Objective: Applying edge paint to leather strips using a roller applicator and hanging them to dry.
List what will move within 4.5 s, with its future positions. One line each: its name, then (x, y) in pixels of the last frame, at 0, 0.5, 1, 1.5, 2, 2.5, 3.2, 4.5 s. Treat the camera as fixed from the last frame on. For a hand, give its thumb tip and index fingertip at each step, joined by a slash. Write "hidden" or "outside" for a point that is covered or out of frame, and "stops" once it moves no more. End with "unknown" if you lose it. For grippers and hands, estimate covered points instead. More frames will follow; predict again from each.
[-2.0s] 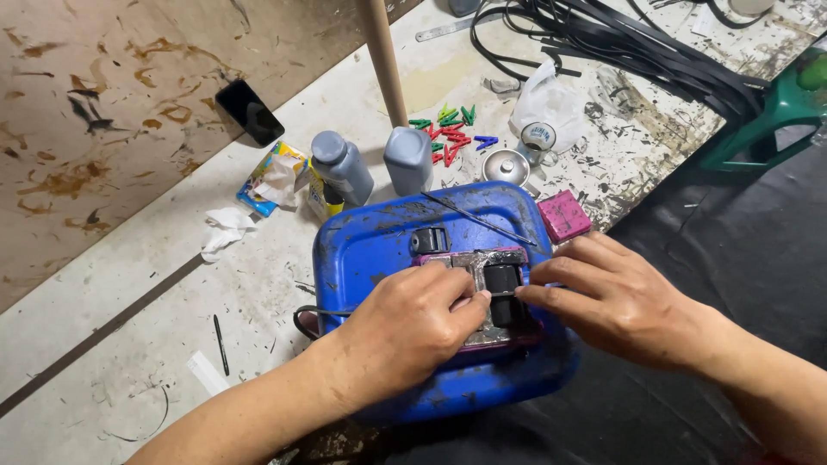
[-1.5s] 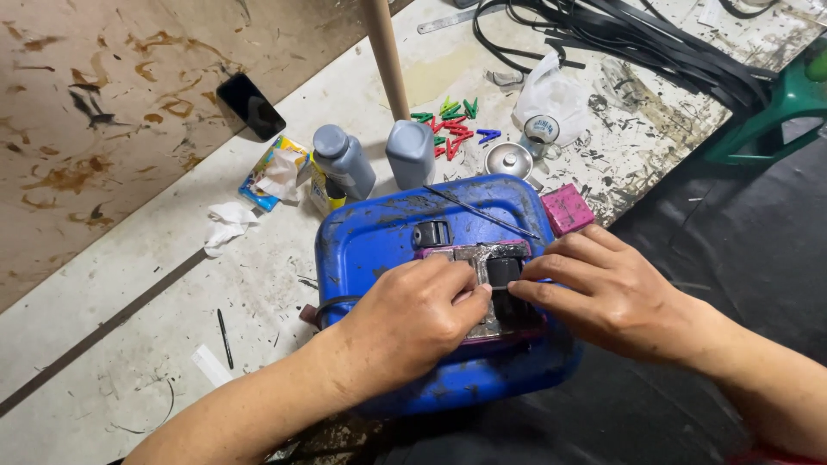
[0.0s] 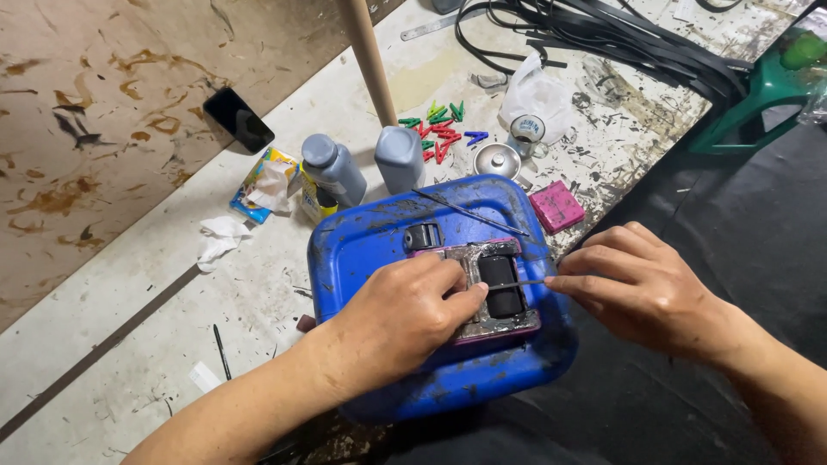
black leather strip: (514, 284) (520, 284) (532, 285) (497, 288) (504, 287) (510, 287) (496, 286) (515, 283)
right hand: (565, 291)/(547, 283) (571, 288)/(552, 282) (572, 270)/(558, 253) (526, 295)/(506, 285) (547, 296)/(523, 282) (560, 294)/(534, 284) (534, 301)/(506, 285) (573, 293)/(546, 280)

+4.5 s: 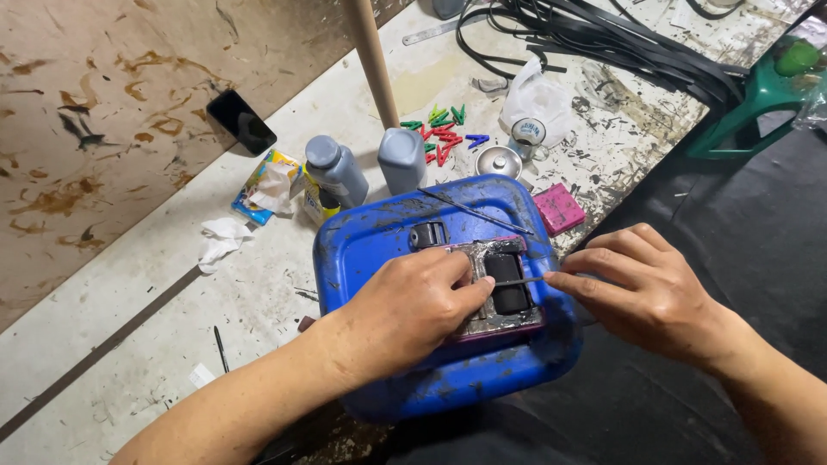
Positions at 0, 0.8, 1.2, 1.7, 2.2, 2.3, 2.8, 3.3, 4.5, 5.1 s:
black leather strip: (519, 280) (503, 283) (501, 282) (500, 283) (497, 283) (508, 282) (515, 280) (515, 280) (507, 282) (504, 284)
right hand: (578, 290)/(550, 277) (549, 299)/(518, 281) (546, 299)/(513, 282) (541, 300)/(510, 282) (542, 297)/(507, 280) (560, 295)/(528, 279) (575, 299)/(542, 277) (572, 296)/(544, 275) (558, 301)/(526, 280) (553, 302)/(523, 281)

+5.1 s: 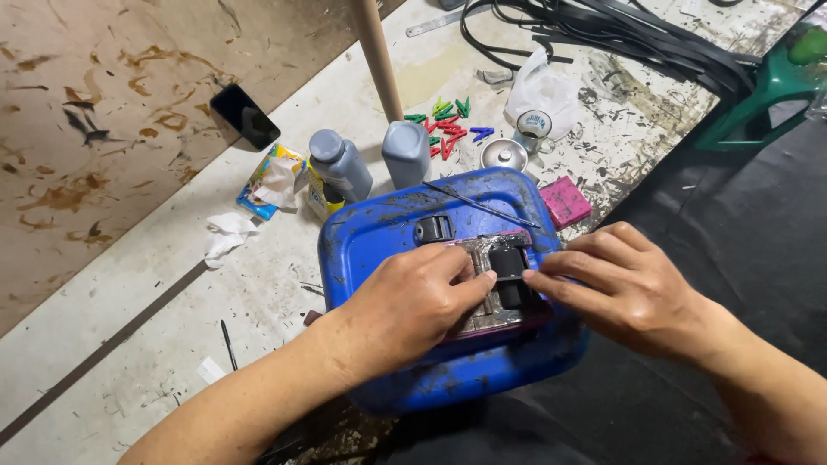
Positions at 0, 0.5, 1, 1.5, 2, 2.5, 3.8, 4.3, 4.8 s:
black leather strip: (509, 278) (515, 276) (515, 276) (530, 272) (548, 270) (565, 267) (573, 388) outside outside
left hand: (470, 289)/(485, 279) (470, 289)/(487, 278) (471, 290)/(485, 279) (471, 286)/(494, 275) (487, 281)/(514, 270) (497, 266)/(531, 260) (561, 419)/(549, 425) outside outside
right hand: (558, 295)/(528, 275) (573, 293)/(540, 271) (573, 287)/(537, 271) (592, 281)/(557, 265) (615, 276)/(576, 263) (634, 274)/(597, 261) (636, 388)/(600, 385) outside outside

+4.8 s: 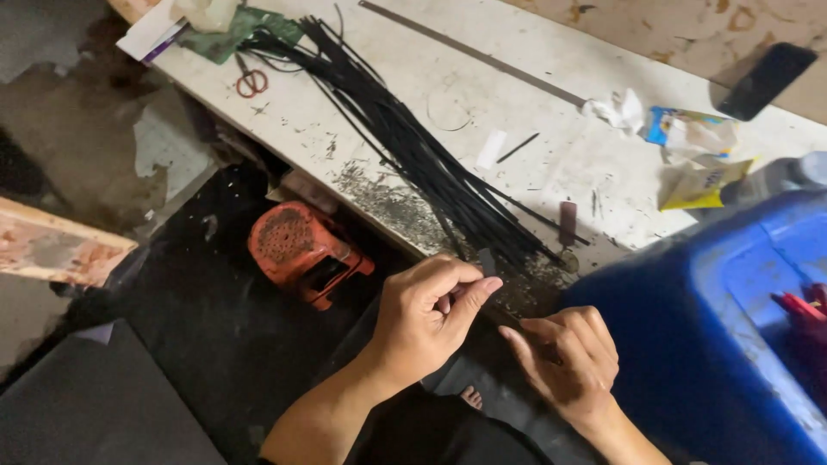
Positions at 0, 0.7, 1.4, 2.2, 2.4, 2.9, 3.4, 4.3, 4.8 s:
black leather strip: (488, 266) (332, 218) (240, 233) (174, 215) (137, 169) (62, 79) (29, 32) (53, 42) (110, 67)
left hand: (494, 284)/(480, 294) (292, 206)/(286, 234) (124, 202)/(126, 235) outside outside outside outside outside outside
right hand: (501, 329)/(526, 328) (370, 263)/(390, 266) (300, 257)/(317, 253) (263, 206)/(277, 211) (210, 159)/(221, 162) (109, 61)/(125, 67) (97, 38)/(103, 44) (160, 78)/(149, 94) (201, 103)/(191, 119)

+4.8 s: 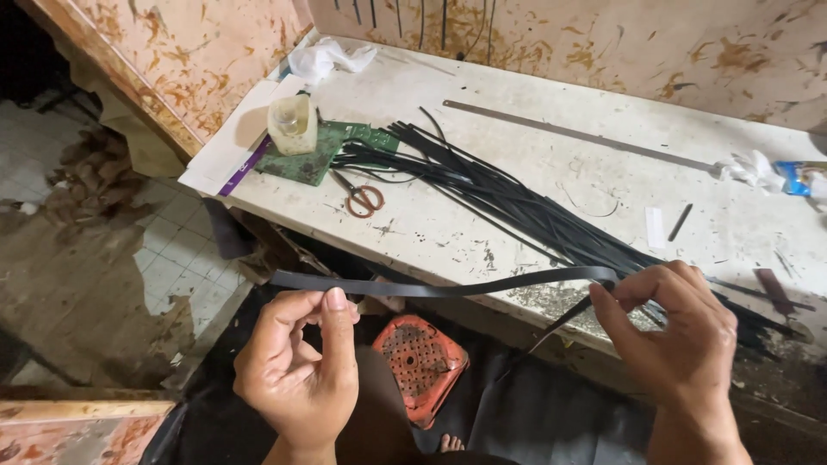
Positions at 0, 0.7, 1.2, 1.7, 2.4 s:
black leather strip: (549, 275) (637, 239) (582, 54) outside outside
left hand: (335, 296)/(328, 300) (393, 218)/(390, 229) (408, 64)/(408, 83) outside outside
right hand: (600, 283)/(615, 310) (695, 260)/(725, 285) unknown

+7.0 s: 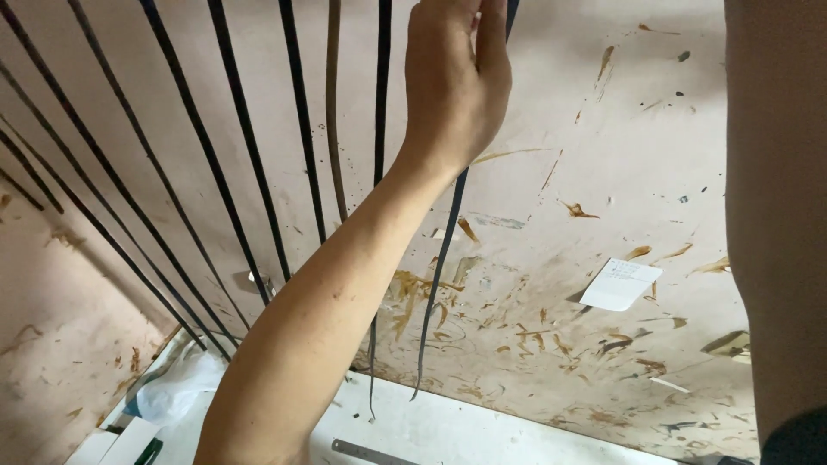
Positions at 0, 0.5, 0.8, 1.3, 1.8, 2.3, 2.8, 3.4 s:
black leather strip: (457, 200) (444, 246) (478, 115) (430, 371) (430, 371) (430, 371) (430, 371) hidden
left hand: outside/(490, 33) (486, 85)/(485, 32) (482, 197)/(468, 139) outside outside outside outside outside

